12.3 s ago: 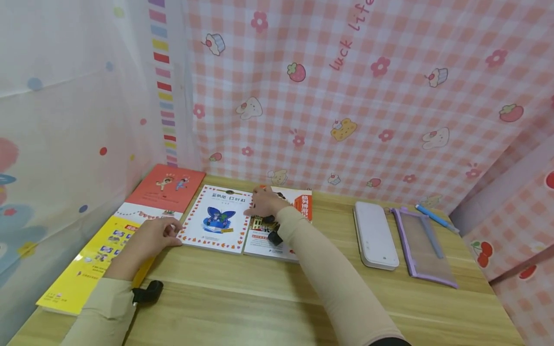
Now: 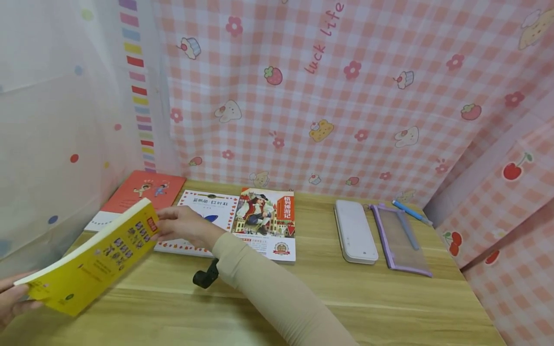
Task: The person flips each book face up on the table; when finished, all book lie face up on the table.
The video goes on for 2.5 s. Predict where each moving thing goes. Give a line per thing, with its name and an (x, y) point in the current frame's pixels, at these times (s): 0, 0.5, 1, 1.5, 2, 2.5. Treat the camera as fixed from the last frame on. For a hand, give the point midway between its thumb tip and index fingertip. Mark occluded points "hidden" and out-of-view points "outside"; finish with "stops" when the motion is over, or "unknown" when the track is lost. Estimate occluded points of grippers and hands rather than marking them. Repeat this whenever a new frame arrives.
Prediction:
left hand: (46, 272) (43, 268) (48, 268) (54, 269) (57, 273) (84, 285)

